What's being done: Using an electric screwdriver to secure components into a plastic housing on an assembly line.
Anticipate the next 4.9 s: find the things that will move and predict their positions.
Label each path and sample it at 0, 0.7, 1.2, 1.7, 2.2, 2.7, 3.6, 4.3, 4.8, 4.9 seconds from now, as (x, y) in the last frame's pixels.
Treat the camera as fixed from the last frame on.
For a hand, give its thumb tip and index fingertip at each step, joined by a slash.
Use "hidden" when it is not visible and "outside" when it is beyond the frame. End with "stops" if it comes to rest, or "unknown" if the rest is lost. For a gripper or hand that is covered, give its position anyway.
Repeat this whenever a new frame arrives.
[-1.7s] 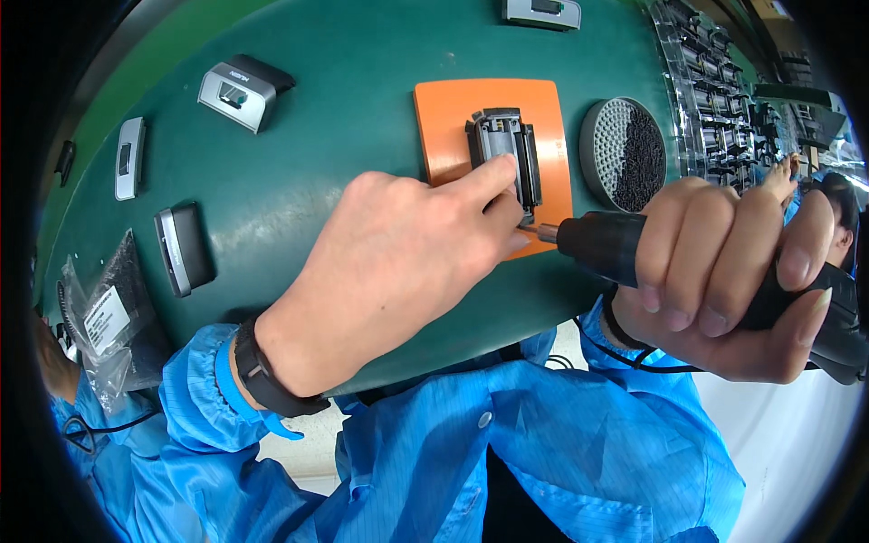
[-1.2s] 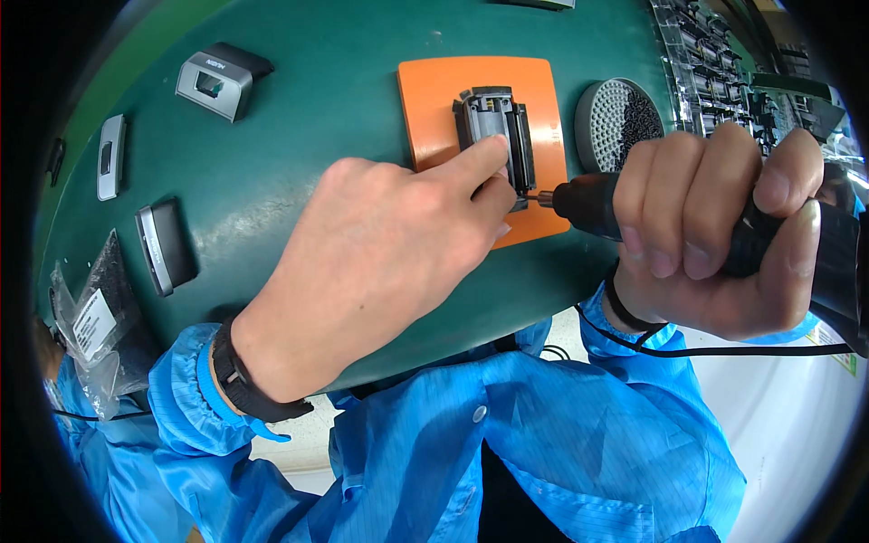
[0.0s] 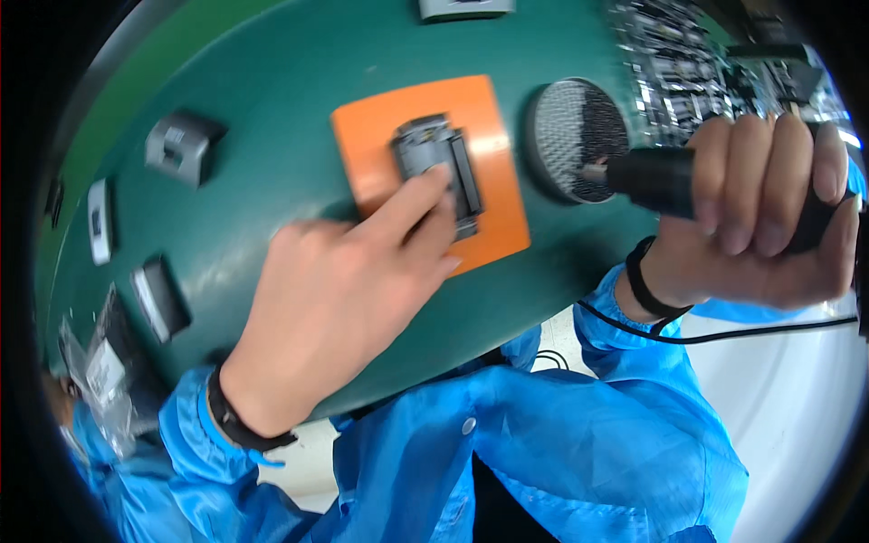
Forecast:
black electric screwdriver: (726, 186) (717, 103) (728, 91) (635, 69) (586, 66) (684, 184) (660, 214) (658, 215) (595, 86) (585, 83)
left hand: (429, 271)/(429, 223) (411, 270)/(419, 217) (412, 280)/(414, 221) (427, 293)/(434, 229) (421, 287)/(429, 227) (436, 264)/(428, 219) (430, 251)/(428, 218) (438, 251)/(426, 218) stops
right hand: (843, 217)/(826, 184) (748, 60)/(720, 56) (734, 65)/(692, 50) (753, 31)/outside (699, 33)/outside unknown

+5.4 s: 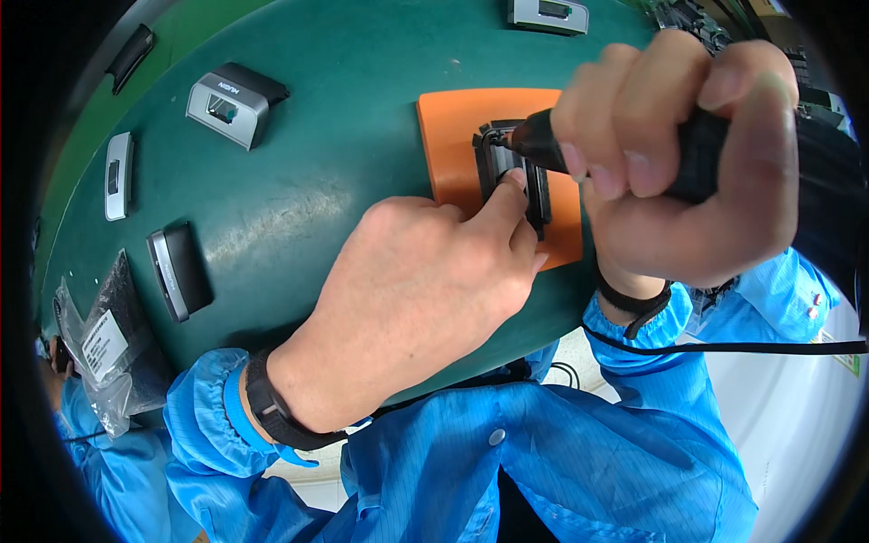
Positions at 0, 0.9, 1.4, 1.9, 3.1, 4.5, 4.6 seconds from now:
black electric screwdriver: (706, 156) (776, 153) (765, 138) (761, 136) (746, 262) (769, 295) (773, 297)
left hand: (505, 260)/(494, 233) (476, 260)/(484, 217) (470, 258)/(483, 211) (467, 260)/(486, 211) (458, 278)/(493, 197) (486, 277)/(488, 217) (485, 275)/(488, 216)
right hand: (779, 118)/(702, 70) (809, 122)/(775, 123) (794, 94)/(758, 123) (795, 94)/(757, 122) (825, 233)/(800, 229) (764, 259)/(725, 252) (752, 265)/(712, 253)

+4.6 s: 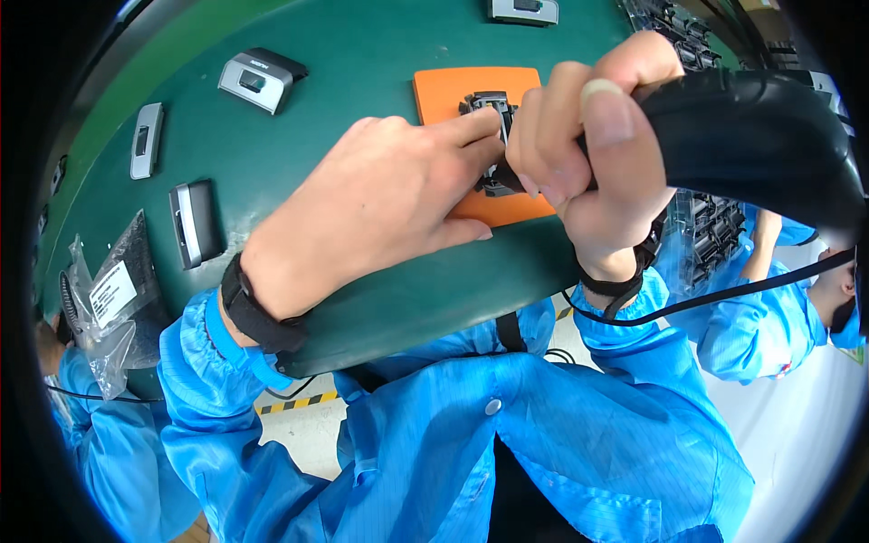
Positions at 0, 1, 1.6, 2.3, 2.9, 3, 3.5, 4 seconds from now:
black electric screwdriver: (693, 136) (738, 176) (718, 165) (730, 187) (750, 203) (750, 199) (761, 162) (727, 96)
black and silver plastic housing: (492, 141) (437, 59) (210, 4) outside stops
black and silver plastic housing: (259, 80) (259, 80) (259, 80) (289, 55) (482, 154) (488, 156) (499, 156) (492, 138)
left hand: (472, 224)/(473, 171) (434, 24)/(422, 11) outside (275, 71)/(291, 18) (448, 156)/(471, 124) (447, 160)/(466, 135) (445, 179)/(470, 159) (457, 246)/(469, 175)
right hand: (658, 109)/(626, 113) (754, 153)/(740, 149) (730, 135)/(716, 143) (750, 164)/(736, 169) (772, 191)/(762, 181) (777, 190)/(767, 178) (795, 163)/(780, 140) (738, 54)/(717, 65)

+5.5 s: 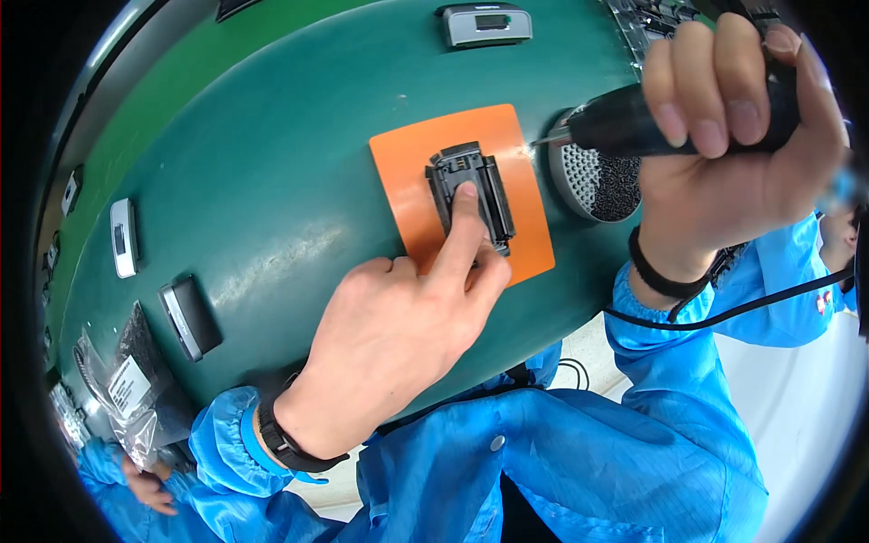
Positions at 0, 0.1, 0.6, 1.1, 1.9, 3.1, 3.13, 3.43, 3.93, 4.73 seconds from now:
black electric screwdriver: (706, 115) (682, 117) (673, 111) (663, 118) (730, 133) (749, 174) (748, 173) (758, 177) (693, 270) (672, 294)
left hand: (448, 298)/(457, 256) (453, 299)/(460, 257) (451, 300)/(460, 256) (452, 294)/(461, 254) (453, 306)/(461, 246) (448, 297)/(450, 229) (447, 297)/(449, 229) (444, 299)/(447, 235) (459, 294)/(458, 231) (464, 291)/(460, 230)

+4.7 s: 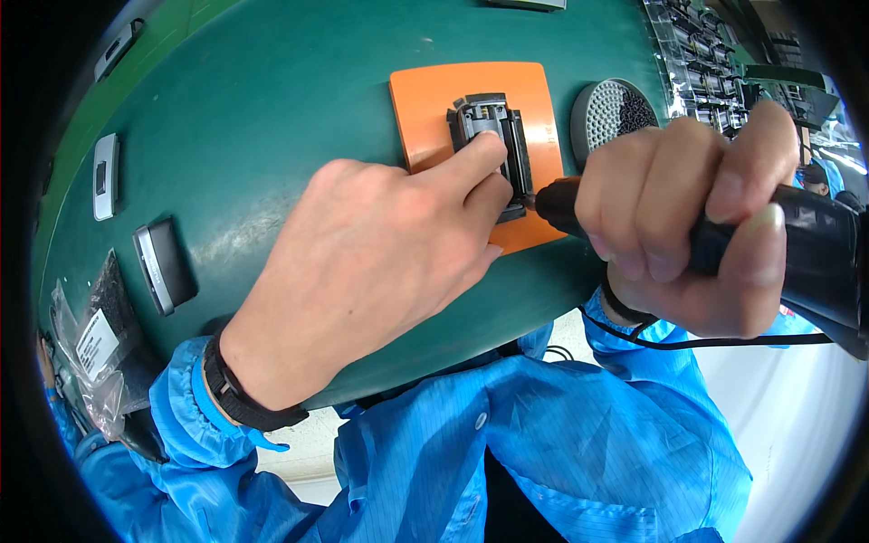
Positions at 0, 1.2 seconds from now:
black electric screwdriver: (713, 233) (771, 206)
left hand: (467, 251)/(469, 184) (423, 253)/(460, 172)
right hand: (791, 234)/(753, 197) (789, 188)/(769, 170)

